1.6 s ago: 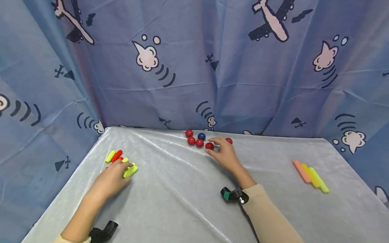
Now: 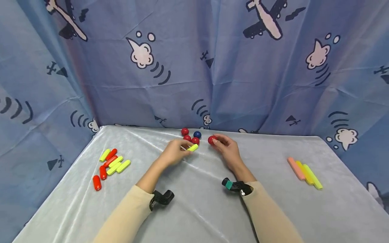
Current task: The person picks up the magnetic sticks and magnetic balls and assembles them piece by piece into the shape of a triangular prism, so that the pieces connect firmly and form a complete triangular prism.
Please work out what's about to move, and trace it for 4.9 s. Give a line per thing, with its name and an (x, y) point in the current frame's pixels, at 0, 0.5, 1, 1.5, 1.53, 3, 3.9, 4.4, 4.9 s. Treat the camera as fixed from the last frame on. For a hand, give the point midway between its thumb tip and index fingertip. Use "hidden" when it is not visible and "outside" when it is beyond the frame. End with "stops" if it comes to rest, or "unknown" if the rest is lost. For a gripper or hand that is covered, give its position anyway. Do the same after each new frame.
red magnetic ball: (211, 140) (211, 143) (213, 151) (216, 149) (217, 149) (215, 152) (218, 160) stops
red magnetic ball: (195, 141) (195, 141) (195, 141) (195, 140) (195, 140) (201, 134) (210, 137) stops
short yellow magnetic stick: (192, 148) (203, 148) (202, 149) (207, 143) (207, 143) (207, 142) (215, 149) stops
short yellow magnetic stick: (123, 166) (123, 166) (123, 166) (123, 166) (123, 166) (123, 166) (123, 166) (127, 162) (140, 159)
left hand: (199, 150) (208, 148) (205, 143) (206, 139) (205, 140) (209, 135) (171, 148) (136, 161) (149, 160)
right hand: (219, 138) (218, 139) (210, 149) (215, 143) (215, 143) (216, 140) (216, 136) stops

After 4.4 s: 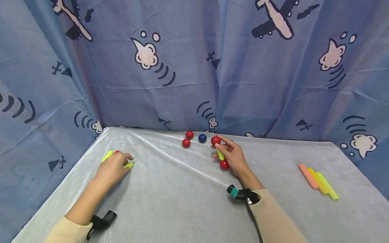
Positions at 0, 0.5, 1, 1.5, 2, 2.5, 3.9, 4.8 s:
red magnetic ball: (224, 165) (224, 165) (224, 165) (225, 165) (224, 169) (221, 172) (207, 172) (198, 169)
red magnetic ball: (216, 141) (215, 142) (216, 142) (215, 142) (216, 144) (223, 145) (222, 151) (222, 165)
red magnetic ball: (186, 143) (186, 143) hidden hidden hidden hidden (200, 143) (210, 143)
short yellow magnetic stick: (220, 154) (220, 154) (220, 154) (220, 155) (220, 157) (221, 160) (215, 162) (210, 167)
short yellow magnetic stick: (128, 165) (141, 163) (190, 146) (205, 147) (207, 149) (210, 146) (211, 147) (215, 155)
left hand: (139, 164) (152, 163) (200, 144) (214, 146) (216, 146) (214, 143) (208, 141) (203, 139)
right hand: (222, 139) (223, 139) (222, 139) (223, 141) (222, 143) (224, 144) (220, 149) (220, 144)

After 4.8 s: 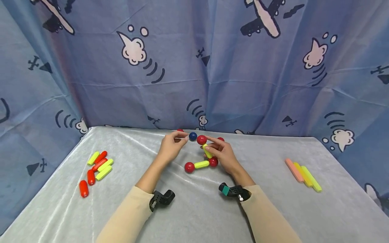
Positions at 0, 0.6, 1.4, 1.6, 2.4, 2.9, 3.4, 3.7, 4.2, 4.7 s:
red magnetic ball: (190, 167) (190, 163) (190, 163) (190, 163) (190, 163) (190, 164) (191, 165) (190, 162) (189, 161) (184, 158)
short yellow magnetic stick: (104, 172) (104, 172) (106, 168) (106, 167) (143, 158) (187, 148) (193, 151) (195, 153) (195, 152) (192, 151)
left hand: (194, 137) (189, 132) (141, 150) (119, 165) (153, 157) (195, 147) (201, 151) (204, 156) (203, 155) (198, 154)

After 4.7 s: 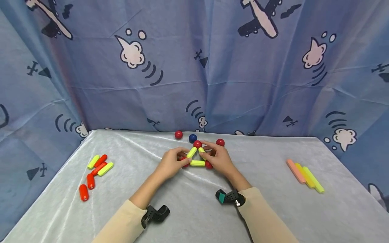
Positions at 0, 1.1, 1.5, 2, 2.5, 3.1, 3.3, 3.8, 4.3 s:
short red magnetic stick: (84, 192) (82, 188) (85, 175) (157, 153) (181, 151) stops
left hand: (198, 155) (97, 184) (97, 174) (167, 152) (190, 151) (183, 154) (164, 158) (106, 170) (102, 171)
right hand: (207, 147) (210, 161) stops

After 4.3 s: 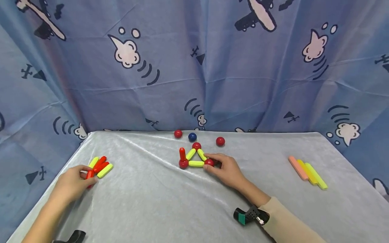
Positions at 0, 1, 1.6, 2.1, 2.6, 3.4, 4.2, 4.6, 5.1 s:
red magnetic ball: (184, 164) (184, 164) (184, 164) (184, 164) (184, 164) (184, 164) (191, 152) (194, 147) (196, 147)
red magnetic ball: (209, 163) (209, 163) (209, 163) (209, 163) (209, 165) (196, 175) (191, 172) (190, 166) (188, 167)
red magnetic ball: (196, 146) (196, 146) (196, 146) (196, 146) (196, 146) (196, 146) (207, 158) (212, 161) (211, 162)
short yellow magnetic stick: (196, 163) (196, 163) (196, 163) (196, 163) (196, 163) (196, 163) (193, 158) stops
short yellow magnetic stick: (202, 155) (202, 155) (202, 155) (202, 155) (202, 155) (202, 155) (198, 166) stops
short yellow magnetic stick: (191, 154) (191, 154) (191, 154) (191, 154) (191, 154) (191, 154) (198, 155) (204, 153) (203, 155)
short yellow magnetic stick: (105, 171) (105, 171) (105, 171) (107, 168) (109, 166) (129, 167) (189, 160) stops
short red magnetic stick: (182, 154) (182, 154) (182, 154) (182, 154) (182, 154) (182, 154) (187, 142) (195, 138) (197, 139)
short red magnetic stick: (91, 178) (192, 134) (196, 136) (198, 139) (198, 139) (198, 139) (209, 149) (214, 152) (213, 154)
left hand: (101, 173) (201, 135) (205, 136) (161, 141) (118, 165) (141, 165) (197, 155) (197, 153) (199, 156)

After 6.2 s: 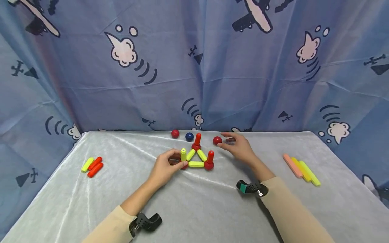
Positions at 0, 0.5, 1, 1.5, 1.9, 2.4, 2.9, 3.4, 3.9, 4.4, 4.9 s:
red magnetic ball: (217, 140) (210, 134) (199, 130) (195, 130) stops
blue magnetic ball: (189, 136) (189, 136) (189, 136) (189, 136) (188, 137) (193, 136) (210, 129) (185, 143) (183, 148) stops
left hand: (193, 158) (192, 158) (192, 158) (192, 158) (192, 158) (192, 159) (192, 159) (192, 159) (192, 159) (191, 160) (181, 132)
right hand: (226, 140) (214, 134) (204, 130) (204, 126) (196, 135) (202, 134) (215, 127) (191, 142) (195, 138) (214, 161) (214, 163)

